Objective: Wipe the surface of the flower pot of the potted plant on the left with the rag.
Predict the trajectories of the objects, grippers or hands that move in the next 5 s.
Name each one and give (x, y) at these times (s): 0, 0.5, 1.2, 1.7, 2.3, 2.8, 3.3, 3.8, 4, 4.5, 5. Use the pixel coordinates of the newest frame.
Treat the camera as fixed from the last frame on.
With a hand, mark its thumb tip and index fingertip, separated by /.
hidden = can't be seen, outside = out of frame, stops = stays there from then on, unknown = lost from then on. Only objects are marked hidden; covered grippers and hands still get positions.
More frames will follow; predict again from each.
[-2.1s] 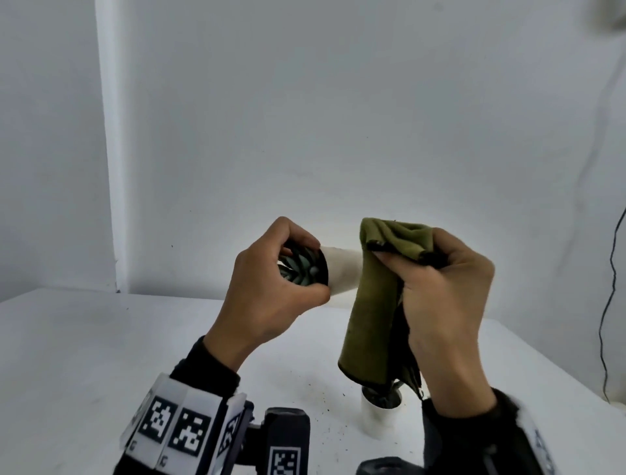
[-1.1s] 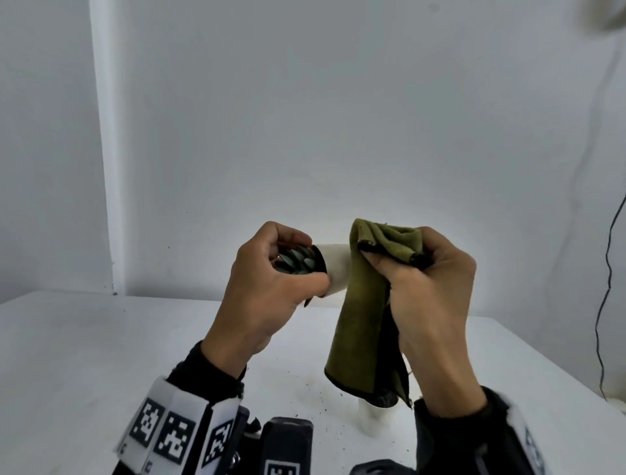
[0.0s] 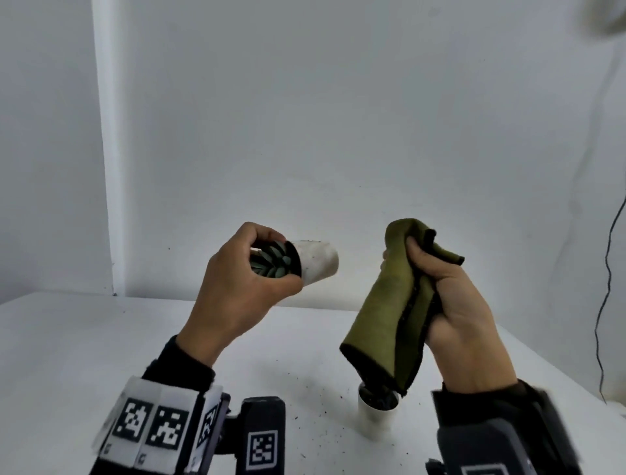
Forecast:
round-leaved succulent in white pot: (296, 261) (298, 255) (277, 247) (275, 246) (274, 244) (276, 246) (291, 256) (299, 259) (297, 260) (306, 269) (300, 265)
olive green rag with black trim: (396, 306) (423, 306) (407, 289) (382, 269) (399, 270) (391, 279) (395, 297) (375, 291) (351, 280) (346, 296) (339, 295)
left hand: (303, 279)/(288, 240) (300, 281)/(291, 240) (282, 270)/(270, 233) (280, 267)/(268, 231) (281, 265)/(266, 229) (283, 268)/(268, 231) (294, 277)/(285, 239) (298, 282)/(293, 246) (318, 289)/(298, 251) (320, 293)/(301, 262) (313, 272)/(300, 258)
right hand: (402, 238)/(393, 244) (432, 227)/(404, 253) (410, 263)/(393, 249) (415, 287)/(389, 245) (407, 239)/(406, 245) (393, 244)/(385, 237) (388, 242)/(382, 241) (345, 261)/(359, 249) (320, 272)/(332, 258) (337, 262)/(349, 284) (322, 273)/(324, 277)

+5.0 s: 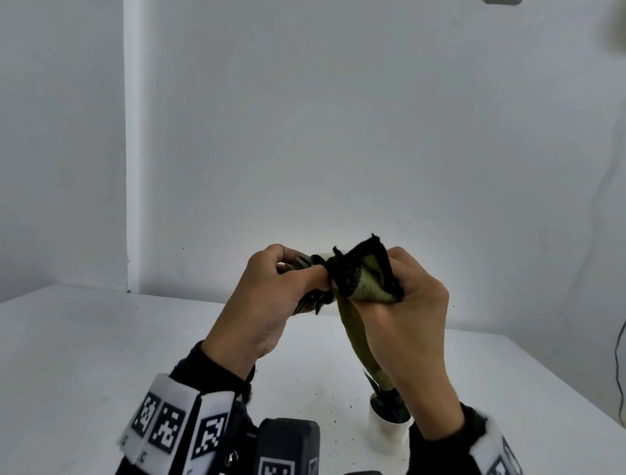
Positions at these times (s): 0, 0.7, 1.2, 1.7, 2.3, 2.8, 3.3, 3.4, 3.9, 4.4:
round-leaved succulent in white pot: (318, 271) (330, 281) (335, 281) (324, 275) (335, 277) (335, 278) (334, 272) (336, 273) (349, 284) (336, 272)
olive green rag with black trim: (358, 304) (381, 307) (373, 285) (366, 302) (394, 305) (377, 295) (399, 300) (378, 296) (391, 301) (373, 292)
left hand: (331, 279)/(318, 265) (330, 281)/(319, 276) (355, 302)/(333, 278) (342, 290)/(322, 267) (341, 290)/(324, 268) (335, 296)/(325, 273) (336, 290)/(321, 264) (349, 290)/(327, 264) (344, 303)/(336, 275) (356, 288)/(331, 261)
right hand: (342, 281)/(344, 285) (359, 262)/(374, 264) (369, 268)/(377, 285) (344, 270)/(363, 273) (389, 254)/(403, 270) (376, 262)/(387, 272) (385, 253)/(402, 264) (358, 263)/(379, 266) (388, 259)/(403, 278) (366, 256)/(383, 266)

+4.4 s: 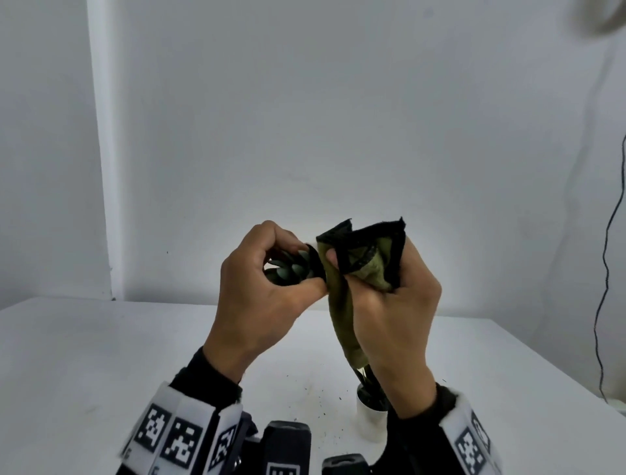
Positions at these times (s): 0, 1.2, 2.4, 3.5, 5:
olive green rag with black trim: (346, 284) (365, 292) (369, 300) (362, 297) (335, 303)
left hand: (329, 281)/(304, 256) (298, 297)/(291, 264) (300, 281)/(279, 238) (304, 279)/(282, 256) (316, 279)/(287, 253)
right hand: (338, 249)/(354, 258) (359, 247)/(372, 264) (365, 235)/(368, 254) (360, 244)/(368, 263) (334, 265)/(346, 285)

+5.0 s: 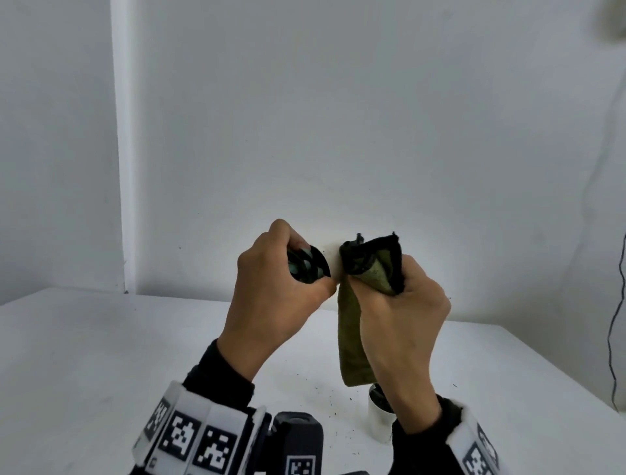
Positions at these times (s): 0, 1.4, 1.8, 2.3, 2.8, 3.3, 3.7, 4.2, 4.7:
round-leaved succulent in white pot: (325, 263) (317, 264) (323, 266) (317, 256) (321, 262) (312, 246) (324, 250) (336, 264) (344, 267)
olive green rag with black trim: (354, 304) (358, 306) (350, 302) (353, 302) (372, 297) (375, 300) (374, 303) (370, 310) (388, 306)
left hand: (336, 279)/(307, 252) (329, 282)/(303, 255) (335, 290)/(314, 261) (330, 277)/(305, 251) (328, 287)/(311, 252) (323, 274)/(304, 235) (331, 277)/(315, 240) (337, 293)/(332, 254) (339, 294)/(338, 255)
right hand: (354, 266)/(366, 286) (346, 267)/(357, 266) (358, 265)/(356, 255) (349, 266)/(351, 256) (375, 249)/(384, 252) (365, 252)/(381, 262) (381, 243)/(389, 257) (376, 265)/(364, 256) (392, 249)/(402, 267)

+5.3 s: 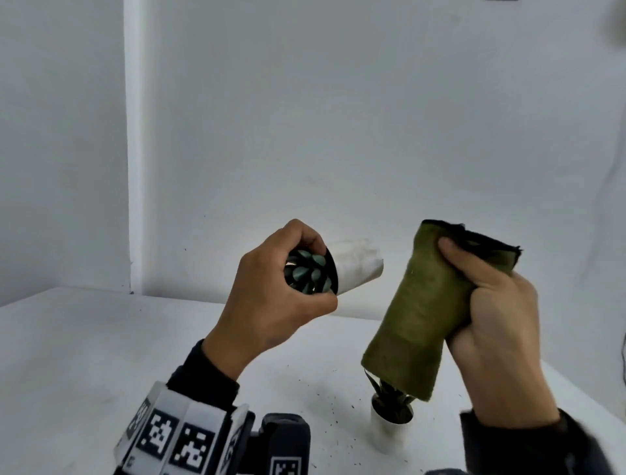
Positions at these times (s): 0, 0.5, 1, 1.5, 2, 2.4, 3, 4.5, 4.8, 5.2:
round-leaved succulent in white pot: (334, 268) (337, 267) (332, 266) (340, 269) (347, 271) (356, 283) (342, 268) (343, 301) (340, 294) (327, 294)
olive green rag with black trim: (428, 306) (422, 314) (391, 320) (374, 319) (401, 319) (392, 319) (434, 310) (386, 335) (407, 335) (378, 340)
left hand: (334, 296)/(325, 257) (342, 293)/(335, 259) (336, 286)/(335, 262) (349, 298)/(341, 264) (355, 293)/(344, 268) (352, 313)/(349, 283) (345, 296)/(341, 271) (342, 332)/(347, 310) (335, 325)/(338, 302) (334, 321)/(333, 298)
right hand: (440, 241)/(444, 239) (424, 246)/(408, 243) (370, 262)/(377, 261) (384, 269)/(390, 246) (387, 253)/(398, 259) (400, 260)/(410, 256) (424, 242)/(424, 244) (377, 256)/(380, 257) (401, 263)/(384, 262) (344, 284)/(350, 272)

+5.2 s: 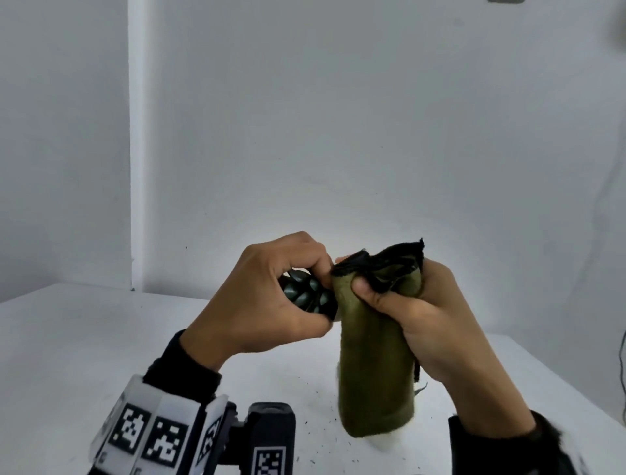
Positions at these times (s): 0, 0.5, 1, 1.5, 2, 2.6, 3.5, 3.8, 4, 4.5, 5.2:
round-leaved succulent in white pot: (328, 293) (354, 307) (349, 284) (331, 290) (341, 283) (314, 265) (329, 280) (336, 281) (327, 271) (325, 275) (350, 288)
olive green rag with black trim: (377, 338) (381, 334) (390, 327) (373, 330) (394, 310) (383, 351) (398, 347) (399, 329) (384, 331) (394, 330) (396, 334)
left hand: (334, 319)/(333, 296) (348, 333)/(359, 316) (358, 317)/(347, 240) (341, 325)/(342, 250) (341, 320)/(340, 264) (325, 293)/(307, 259) (330, 308)/(324, 266) (336, 314)/(334, 271) (332, 304)/(325, 266) (321, 305)/(319, 257) (332, 312)/(345, 264)
right hand: (344, 283)/(350, 271) (383, 260)/(382, 266) (387, 261)/(384, 261) (368, 262)/(363, 261) (381, 254)/(396, 254) (354, 289)/(352, 290) (371, 298)/(351, 281) (385, 275)/(378, 250) (374, 285)/(354, 259) (384, 273)/(382, 253) (405, 283)/(396, 277)

